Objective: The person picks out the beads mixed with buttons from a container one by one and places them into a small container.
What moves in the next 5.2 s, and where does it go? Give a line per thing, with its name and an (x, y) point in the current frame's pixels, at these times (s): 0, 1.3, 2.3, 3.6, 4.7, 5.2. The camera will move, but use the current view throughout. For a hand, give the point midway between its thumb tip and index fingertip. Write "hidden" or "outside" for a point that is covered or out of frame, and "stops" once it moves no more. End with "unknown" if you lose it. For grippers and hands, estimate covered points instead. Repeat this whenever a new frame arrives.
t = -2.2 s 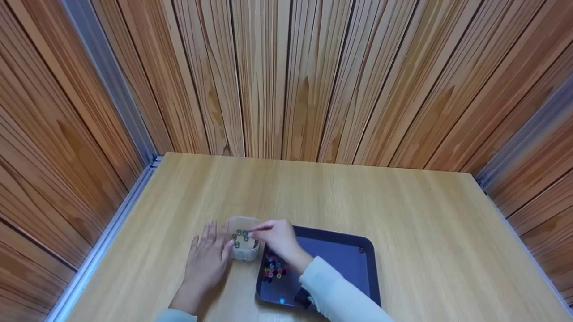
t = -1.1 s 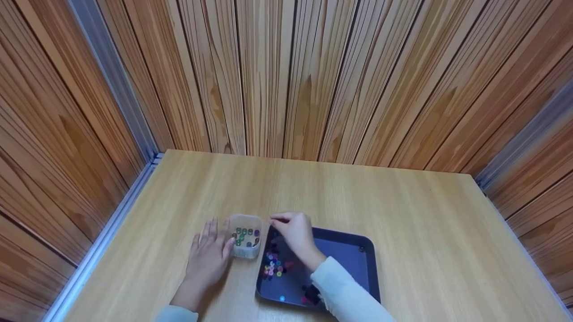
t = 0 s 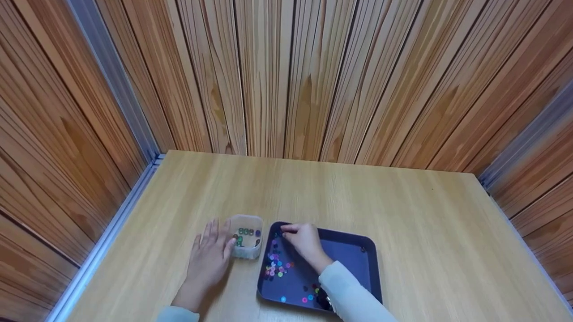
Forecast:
small blue-violet bead: hidden (282, 235) (269, 226) (251, 231) (259, 235) (259, 235)
right hand: (286, 232) (285, 234) (276, 225) (254, 228) (284, 224) (288, 227)

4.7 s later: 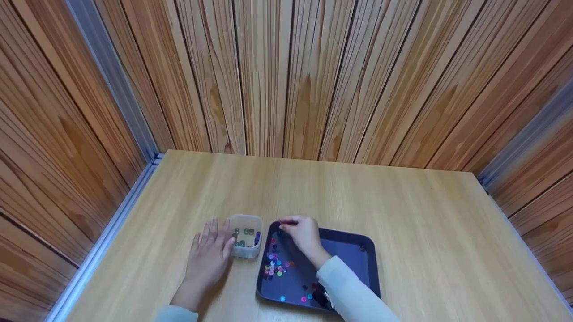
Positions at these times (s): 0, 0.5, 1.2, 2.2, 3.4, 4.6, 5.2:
small olive green bead: (278, 233) (278, 233) (278, 233) (276, 236) (268, 219) (249, 230) hidden
right hand: (284, 224) (287, 226) (284, 233) (279, 234) (274, 221) (252, 228) (269, 214)

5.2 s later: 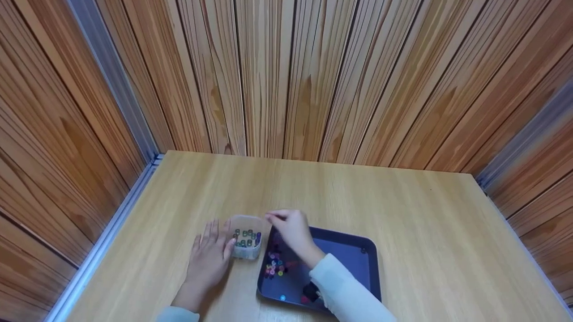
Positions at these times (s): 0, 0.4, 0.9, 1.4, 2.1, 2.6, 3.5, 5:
right hand: (270, 215) (305, 215) (361, 232) (386, 250) (388, 263) (379, 271) (377, 269) unknown

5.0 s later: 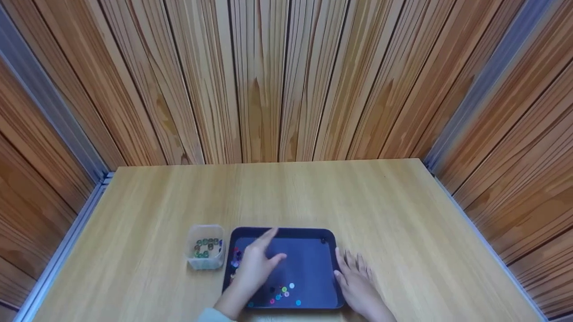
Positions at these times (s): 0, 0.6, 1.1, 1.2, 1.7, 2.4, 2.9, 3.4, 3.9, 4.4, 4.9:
small dark olive bead: (324, 240) (324, 240) (324, 240) (324, 240) (323, 239) (326, 241) (330, 243) (288, 220) (231, 219) (206, 233) (206, 239)
left hand: (285, 240) (314, 241) (326, 241) (326, 241) (327, 240) (331, 242) (335, 245) (287, 220) (233, 219) (212, 232) (212, 238)

